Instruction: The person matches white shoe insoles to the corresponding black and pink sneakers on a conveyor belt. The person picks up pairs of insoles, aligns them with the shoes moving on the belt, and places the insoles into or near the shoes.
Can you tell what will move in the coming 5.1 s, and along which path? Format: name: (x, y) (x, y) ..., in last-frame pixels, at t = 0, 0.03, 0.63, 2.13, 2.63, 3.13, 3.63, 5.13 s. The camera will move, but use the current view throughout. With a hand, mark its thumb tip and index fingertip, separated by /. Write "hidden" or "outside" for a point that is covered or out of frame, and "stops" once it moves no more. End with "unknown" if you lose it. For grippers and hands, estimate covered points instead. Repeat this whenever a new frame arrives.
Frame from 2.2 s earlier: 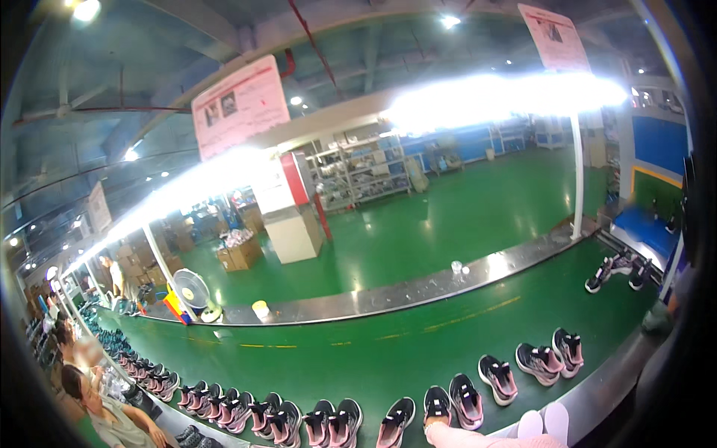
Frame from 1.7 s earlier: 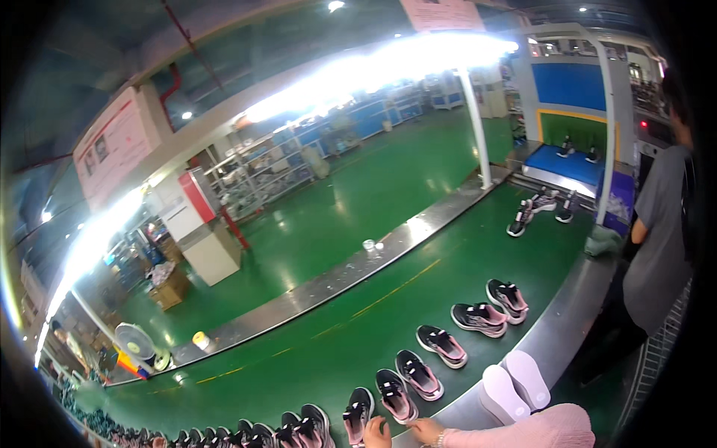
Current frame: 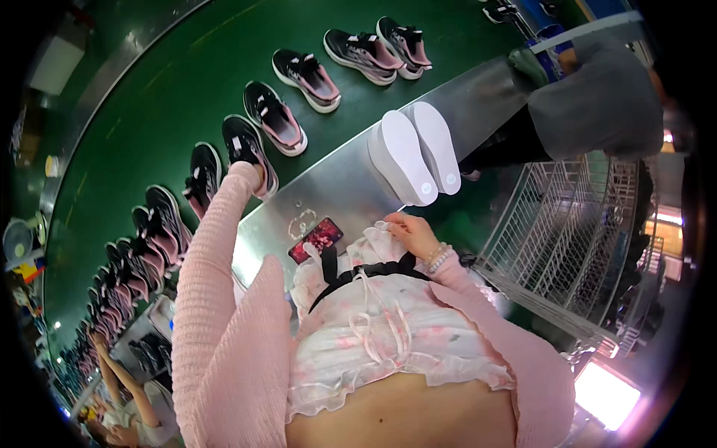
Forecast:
white insole: (408, 155) (408, 155) (408, 155) (400, 130) (277, 131) (285, 114) hidden hidden
white insole: (437, 146) (437, 146) (437, 146) (437, 146) (437, 146) (437, 146) (437, 146) (485, 92)
black and pink sneaker: (274, 118) (274, 118) (274, 118) (274, 118) (274, 118) (283, 119) (284, 121) (274, 138)
left hand: (255, 189)/(256, 184) (255, 188)/(256, 183) (232, 156)/(235, 154) (169, 269)/(172, 278) (166, 286)/(166, 276) (277, 113)/(264, 107) (280, 136)/(270, 118) (290, 154)/(286, 146)
right hand: (392, 226)/(390, 221) (388, 227)/(386, 222) (352, 220)/(349, 216) (411, 155)/(411, 134) (308, 135)/(309, 132) (316, 134)/(318, 133) (282, 142)/(280, 132) (457, 126)/(471, 108)

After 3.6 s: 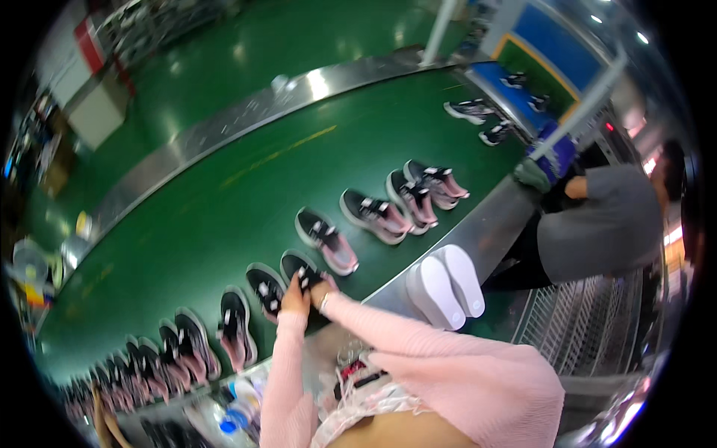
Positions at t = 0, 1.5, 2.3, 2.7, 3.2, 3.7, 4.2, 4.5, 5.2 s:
white insole: (464, 279) (463, 253) (393, 277) hidden hidden hidden hidden hidden hidden
white insole: (441, 291) (441, 291) (441, 291) (441, 291) (441, 291) (441, 291) (441, 291) (441, 291) (455, 255)
black and pink sneaker: (305, 274) (293, 287) (302, 281) (299, 285) (303, 288) stops
black and pink sneaker: (326, 240) (326, 240) (326, 240) (326, 262) (324, 258) (326, 255) (344, 255) (366, 247) (348, 258)
left hand: (302, 292)/(293, 275) (310, 302)/(306, 294) (298, 279)/(299, 277) (304, 290)/(304, 288) (311, 305)/(310, 307) outside (280, 381)/(271, 379) (378, 267)/(378, 258) (366, 284)/(363, 284)
right hand: (303, 293)/(301, 283) (457, 270)/(468, 250) (390, 271)/(386, 273) (341, 268)/(343, 269) (332, 271)/(322, 261) (325, 271)/(325, 267) (354, 264)/(352, 260) (393, 259)/(386, 257) (458, 274)/(463, 253)

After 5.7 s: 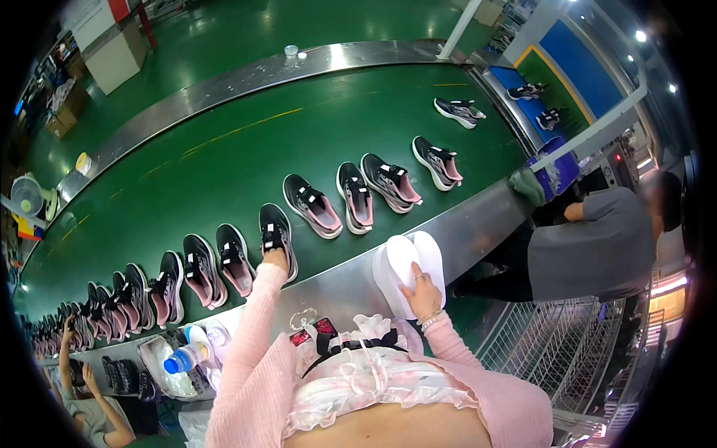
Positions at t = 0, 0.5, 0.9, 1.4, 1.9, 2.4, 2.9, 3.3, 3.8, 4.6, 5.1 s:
white insole: (403, 261) (322, 214) (316, 215) hidden hidden hidden hidden hidden hidden hidden hidden
white insole: (430, 263) (430, 263) (430, 263) (430, 263) (430, 263) (430, 263) (430, 263) (430, 263) (429, 236) (398, 225) (374, 210)
black and pink sneaker: (311, 206) (311, 206) (299, 204) (303, 217) (309, 217) (312, 219) (301, 226) (306, 236) (304, 233) (309, 227) (300, 231)
black and pink sneaker: (355, 197) (355, 197) (355, 197) (355, 197) (355, 197) (355, 197) (355, 197) (344, 200) (343, 207) stops
left hand: (283, 253)/(281, 251) (269, 246)/(271, 247) (305, 204)/(296, 199) (303, 215)/(296, 218) (302, 223)/(296, 210) (325, 232)/(326, 241) (323, 250)/(318, 248) (325, 261)/(319, 255) (317, 248)/(311, 241) (307, 233)/(302, 237) (191, 368)/(184, 371)
right hand: (401, 288)/(415, 263) (340, 221)/(343, 221) (321, 225)/(323, 227) (306, 232)/(310, 229) (306, 237)/(305, 231) (332, 261)/(334, 251) (330, 251)/(332, 249) (351, 234)/(354, 227) (430, 244)/(442, 227) (415, 242)/(415, 242) (367, 209)/(371, 211)

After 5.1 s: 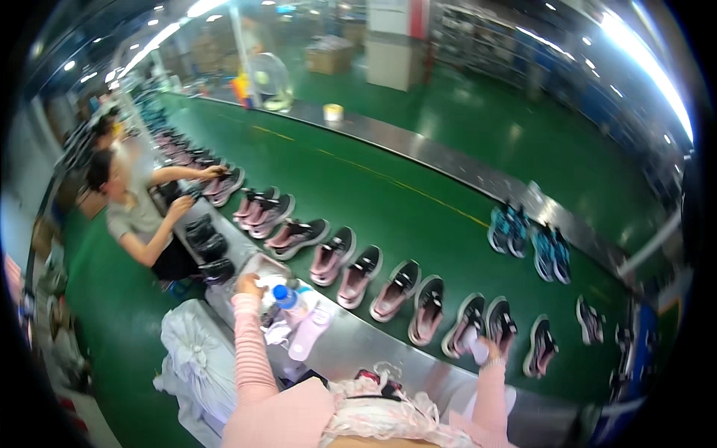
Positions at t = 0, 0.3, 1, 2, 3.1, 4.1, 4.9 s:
white insole: hidden hidden hidden hidden (487, 403) (496, 348) hidden
black and pink sneaker: (464, 325) (471, 326) (465, 328) (459, 325) (444, 323) (447, 317) (447, 317)
black and pink sneaker: (501, 327) (501, 327) (501, 327) (501, 327) (501, 327) (496, 328) (471, 332)
left hand: (265, 281)/(260, 276) (385, 288)/(386, 284) (471, 329)/(469, 325) (467, 326)/(460, 323) (436, 346)/(440, 339) (499, 334)/(497, 323) (466, 335)/(471, 331)
right hand: (477, 341)/(478, 345) (473, 336)/(473, 339) (460, 344)/(463, 347) (450, 330)/(454, 328) (468, 421)/(493, 416) (495, 360)/(497, 361) (458, 333)/(463, 329)

